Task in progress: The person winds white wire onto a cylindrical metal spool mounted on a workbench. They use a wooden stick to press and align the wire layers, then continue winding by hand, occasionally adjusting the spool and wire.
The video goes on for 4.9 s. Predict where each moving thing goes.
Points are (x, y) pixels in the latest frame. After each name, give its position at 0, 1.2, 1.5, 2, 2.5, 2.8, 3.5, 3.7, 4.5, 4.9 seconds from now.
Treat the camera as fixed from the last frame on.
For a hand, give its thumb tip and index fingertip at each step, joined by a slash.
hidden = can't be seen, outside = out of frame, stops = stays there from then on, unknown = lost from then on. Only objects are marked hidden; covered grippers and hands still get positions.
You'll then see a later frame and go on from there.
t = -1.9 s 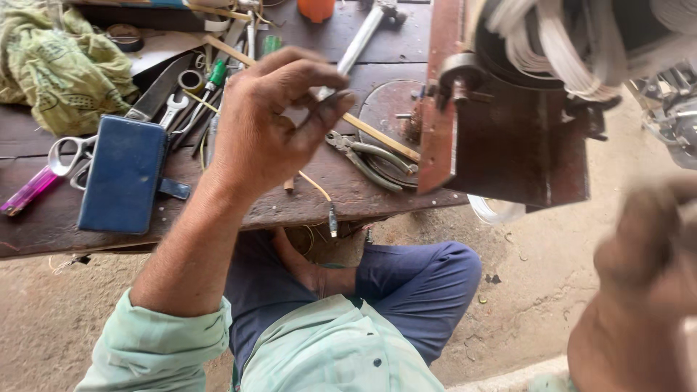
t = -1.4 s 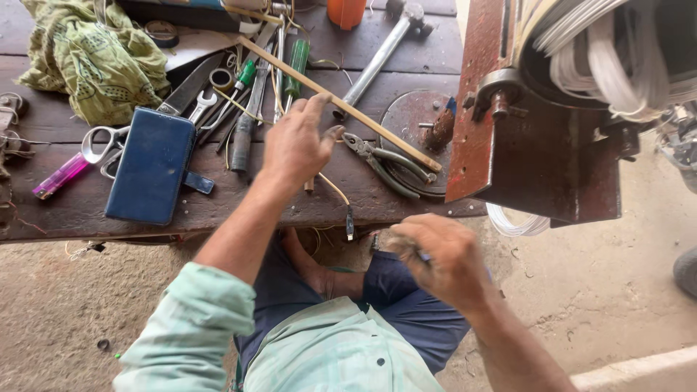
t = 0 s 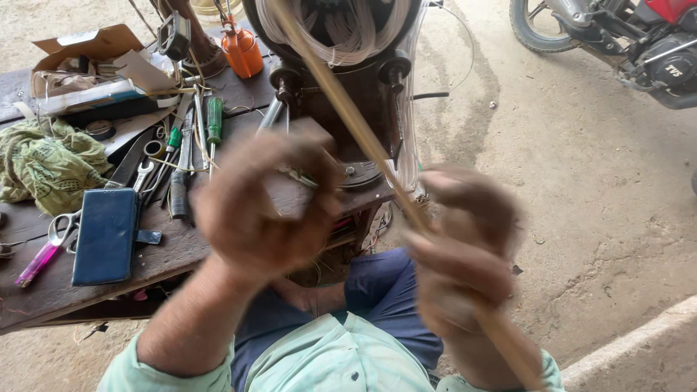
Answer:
long flat wooden stick: (397, 191) (539, 155) (534, 114) (549, 70) (531, 234) (496, 101) (526, 242) (497, 156) (514, 231) (502, 143)
right hand: (454, 299)/(435, 237) (679, 215)/(566, 183) (619, 109)/(537, 86) (595, 28)/(524, 17) (673, 307)/(563, 263) (533, 69)/(468, 50) (672, 325)/(551, 284) (598, 162)/(489, 146) (658, 307)/(540, 264) (575, 140)/(476, 133)

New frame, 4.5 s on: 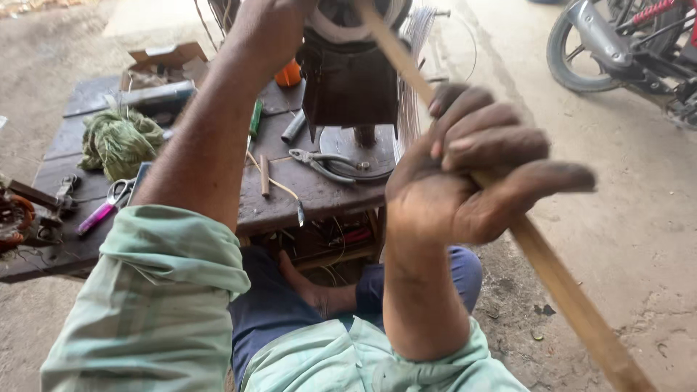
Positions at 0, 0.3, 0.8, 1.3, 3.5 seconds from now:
long flat wooden stick: (495, 191) (494, 121) (509, 128) (502, 106) (440, 138)
left hand: outside outside/(311, 6) (325, 7)/(313, 13) (327, 4)/(312, 9) unknown
right hand: (577, 189)/(477, 157) (519, 69)/(440, 69) (542, 80)/(454, 78) (510, 30)/(437, 42) (447, 58)/(388, 59)

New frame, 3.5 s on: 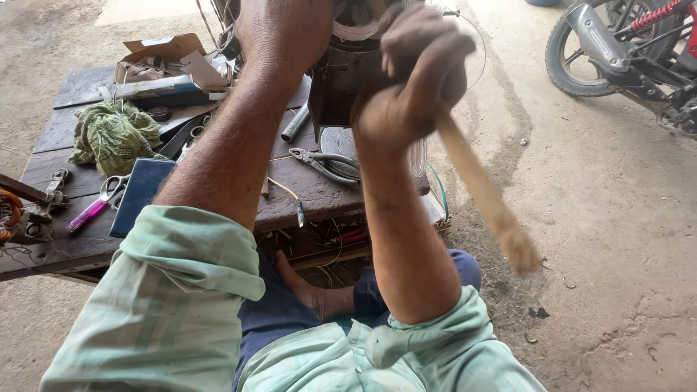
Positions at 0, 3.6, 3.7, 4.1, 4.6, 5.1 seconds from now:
long flat wooden stick: (455, 144) (499, 173) (525, 185) (523, 169) (420, 49) (404, 9)
cylindrical metal spool with white wire windings: hidden hidden (366, 2) (361, 14) (370, 1) outside
right hand: (467, 61)/(403, 60) (518, 110)/(447, 118) (561, 143)/(478, 142) (581, 154)/(488, 116) (455, 57)/(415, 30) outside/(403, 2)

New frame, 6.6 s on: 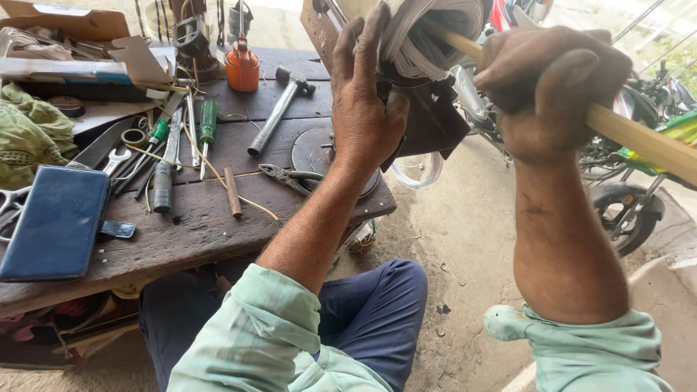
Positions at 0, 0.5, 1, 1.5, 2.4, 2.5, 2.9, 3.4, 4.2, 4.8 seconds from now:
long flat wooden stick: (588, 112) (523, 184) (512, 155) (538, 122) (535, 97) (533, 108) (536, 182) (546, 103) (583, 238) (482, 238)
cylindrical metal spool with white wire windings: (427, 35) (429, 35) (427, 42) (425, 38) (423, 33) (423, 40) (420, 43) (415, 38) outside outside
rusty brown metal swivel cradle: (416, 118) (410, 116) (399, 121) (402, 122) (401, 122) (402, 122) (396, 126) (401, 119) (407, 113) (402, 117)
left hand: (391, 93)/(380, 15) (392, 91)/(373, 15) (396, 89)/(368, 20) (396, 88)/(367, 20) (393, 88)/(366, 21) (394, 86)/(364, 23) (383, 90)/(359, 22) (377, 90)/(357, 17) (371, 98)/(351, 15) (378, 94)/(359, 14)
right hand: (586, 71)/(499, 91) (488, 141)/(451, 148) (554, 216)/(491, 193) (519, 79)/(467, 95) (517, 41)/(467, 68) (503, 51)/(459, 83) (557, 181)/(488, 168) (543, 54)/(489, 67) (543, 232)/(479, 195) (425, 265)/(451, 223)

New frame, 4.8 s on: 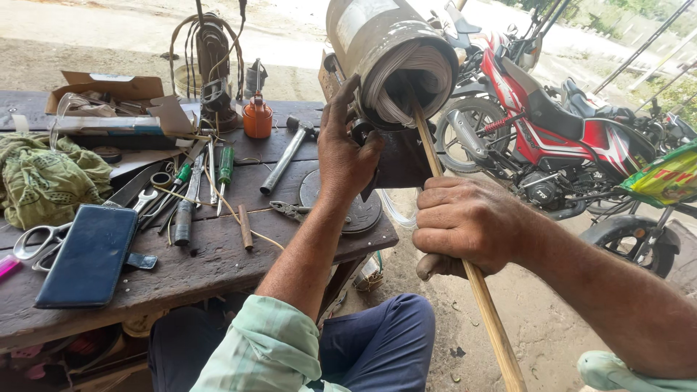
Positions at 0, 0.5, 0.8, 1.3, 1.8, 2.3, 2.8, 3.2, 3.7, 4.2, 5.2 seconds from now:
long flat wooden stick: (466, 256) (457, 244) (476, 236) (498, 169) (471, 192) (487, 150) (531, 166) (568, 196) (562, 197) (593, 219) (571, 167)
cylindrical metal spool with white wire windings: (392, 57) (393, 61) (392, 62) (393, 64) (399, 73) (401, 75) (399, 81) (394, 62) (393, 52) stops
rusty brown metal swivel cradle: (392, 155) (388, 154) (393, 153) (396, 156) (393, 156) (397, 157) (393, 158) (359, 146) (360, 140) (358, 141) (355, 137)
left hand: (374, 137)/(355, 75) (373, 136)/(355, 74) (374, 135)/(354, 74) (375, 134)/(354, 74) (374, 135)/(355, 75) (371, 134)/(351, 74) (369, 134)/(350, 74) (422, 165)/(416, 107) (436, 147)/(416, 90) (421, 156)/(415, 94) (423, 164)/(418, 114)
right hand: (418, 281)/(439, 244) (411, 266)/(424, 228) (433, 244)/(427, 220) (445, 121)/(419, 123) (418, 148)/(427, 129) (426, 97)/(428, 100) (516, 135)/(504, 140) (590, 188)/(572, 179) (602, 239)/(601, 218) (579, 193)/(547, 183) (575, 137)/(529, 155)

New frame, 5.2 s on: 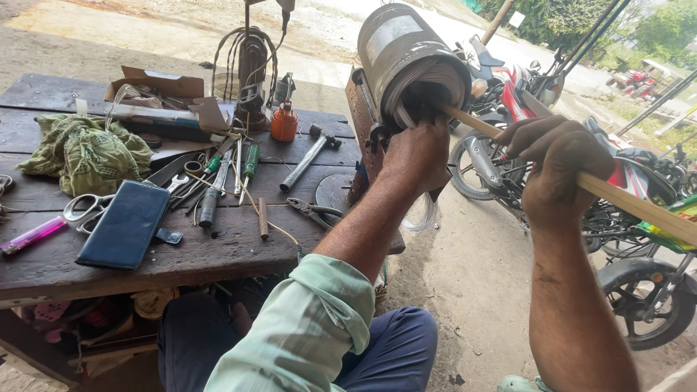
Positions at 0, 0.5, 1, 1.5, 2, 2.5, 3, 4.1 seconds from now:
long flat wooden stick: (566, 172) (565, 190) (560, 191) (555, 171) (552, 163) (568, 164) (575, 176) (558, 169)
left hand: (434, 171)/(434, 125) (436, 170)/(435, 126) (443, 148)/(440, 132) (438, 152)/(438, 124) (435, 160)/(437, 125) (438, 146)/(438, 125) (435, 153)/(438, 125) (436, 161)/(435, 124)
right hand: (569, 142)/(531, 162) (524, 147)/(506, 166) (542, 155)/(517, 175) (511, 149)/(510, 166) (497, 153)/(503, 159) (521, 117)/(505, 152) (556, 127)/(521, 159) (528, 110)/(505, 148)

